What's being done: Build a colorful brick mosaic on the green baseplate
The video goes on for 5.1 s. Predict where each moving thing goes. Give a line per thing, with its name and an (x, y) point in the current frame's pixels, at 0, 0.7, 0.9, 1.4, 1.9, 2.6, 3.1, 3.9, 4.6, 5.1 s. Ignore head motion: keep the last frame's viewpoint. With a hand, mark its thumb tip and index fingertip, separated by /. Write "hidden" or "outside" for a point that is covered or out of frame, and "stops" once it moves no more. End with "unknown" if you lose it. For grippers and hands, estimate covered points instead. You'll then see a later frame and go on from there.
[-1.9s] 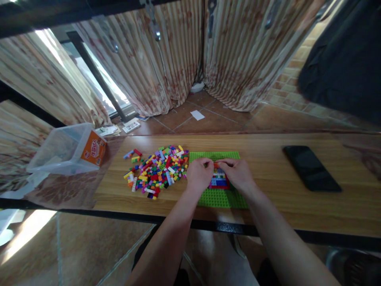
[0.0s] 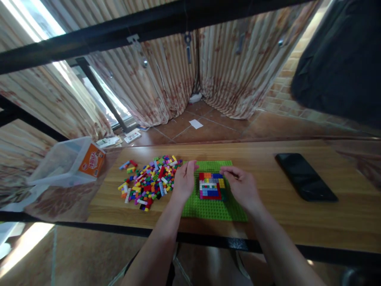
left hand: (192, 162)/(199, 162) (197, 177)/(199, 167) (200, 181)/(200, 168) (201, 182)/(202, 169) (203, 181)/(202, 170) (203, 180)/(201, 168) (179, 169)/(180, 160) (161, 168)/(162, 159) (158, 169)/(161, 158) (177, 174)/(183, 159)
right hand: (225, 171)/(219, 169) (209, 176)/(205, 170) (207, 176)/(204, 171) (206, 177)/(204, 169) (208, 176)/(205, 170) (208, 177)/(205, 174) (207, 178)/(204, 175) (207, 179)/(204, 175) (206, 178)/(204, 175) (200, 177)/(199, 170)

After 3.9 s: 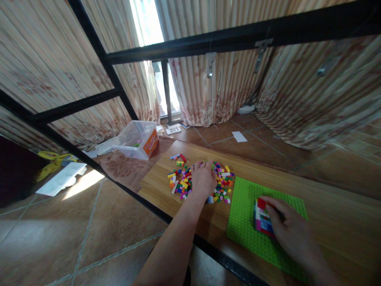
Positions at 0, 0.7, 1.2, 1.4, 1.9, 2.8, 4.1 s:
lime green brick: hidden hidden (243, 182) (260, 198) (269, 199) (271, 198) hidden
small orange brick: hidden hidden (233, 183) (253, 195) (262, 196) (266, 191) (257, 194)
left hand: (212, 172)/(213, 163) (209, 172)/(215, 162) (235, 187)/(250, 174) (253, 198)/(267, 185) (268, 204)/(268, 204) (277, 200)/(275, 193) (256, 187)/(257, 203)
right hand: (267, 207)/(260, 200) (267, 206)/(259, 200) (266, 203)/(262, 193) (262, 204)/(257, 194) (271, 203)/(265, 198) (293, 200)/(280, 199) (263, 196)/(259, 204)

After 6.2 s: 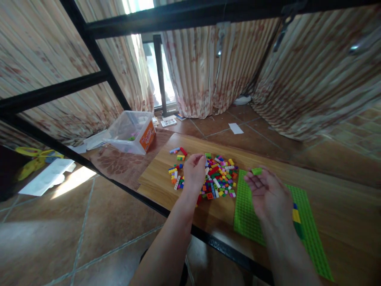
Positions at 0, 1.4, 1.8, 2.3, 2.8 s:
lime green brick: (257, 171) (285, 198) (283, 198) hidden hidden
left hand: (205, 157)/(207, 157) (266, 197)/(269, 193) (272, 202)/(273, 190) (286, 215)/(283, 199) (285, 213)/(283, 197)
right hand: (259, 171)/(259, 169) (287, 201)/(281, 195) (287, 200)/(280, 195) (285, 200)/(277, 195) (298, 198)/(290, 191)

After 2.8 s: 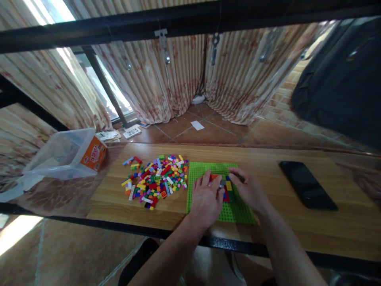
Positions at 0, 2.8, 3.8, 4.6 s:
yellow brick: hidden hidden (182, 173) (158, 165)
left hand: (221, 189)/(220, 176) (124, 185)/(130, 180) (186, 176)/(187, 175) (158, 164)/(158, 167)

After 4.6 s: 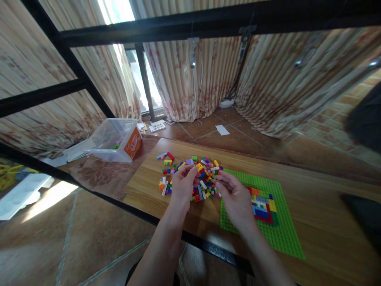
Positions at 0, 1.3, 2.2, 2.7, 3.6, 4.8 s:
yellow brick: (199, 167) (275, 199) (270, 196) stops
left hand: (201, 166)/(198, 169) (243, 190)/(243, 188) (248, 193)/(246, 186) (248, 195)/(245, 186) (251, 200)/(248, 190) (200, 162)/(198, 157)
right hand: (216, 182)/(217, 173) (276, 204)/(273, 195) (267, 203)/(264, 194) (275, 199)/(270, 187) (271, 195)/(265, 193) (270, 193)/(262, 193)

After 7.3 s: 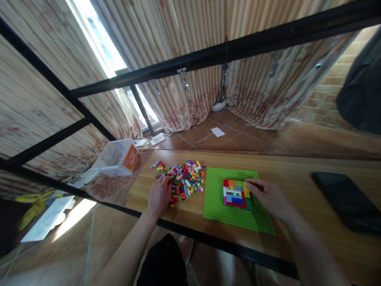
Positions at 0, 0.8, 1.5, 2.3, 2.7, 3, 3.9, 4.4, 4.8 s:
left hand: (169, 184)/(172, 181) (243, 191)/(243, 190) (242, 194)/(242, 182) (241, 193)/(244, 196) (244, 197)/(246, 196) (230, 186)/(237, 185) (201, 176)/(204, 176) (182, 184)/(176, 181) (179, 180)/(176, 181)
right hand: (247, 184)/(243, 183) (250, 183)/(243, 184) (249, 183)/(245, 182) (246, 186)/(244, 181) (246, 186)/(244, 184) (253, 182)/(251, 179) (244, 184)/(246, 180) unknown

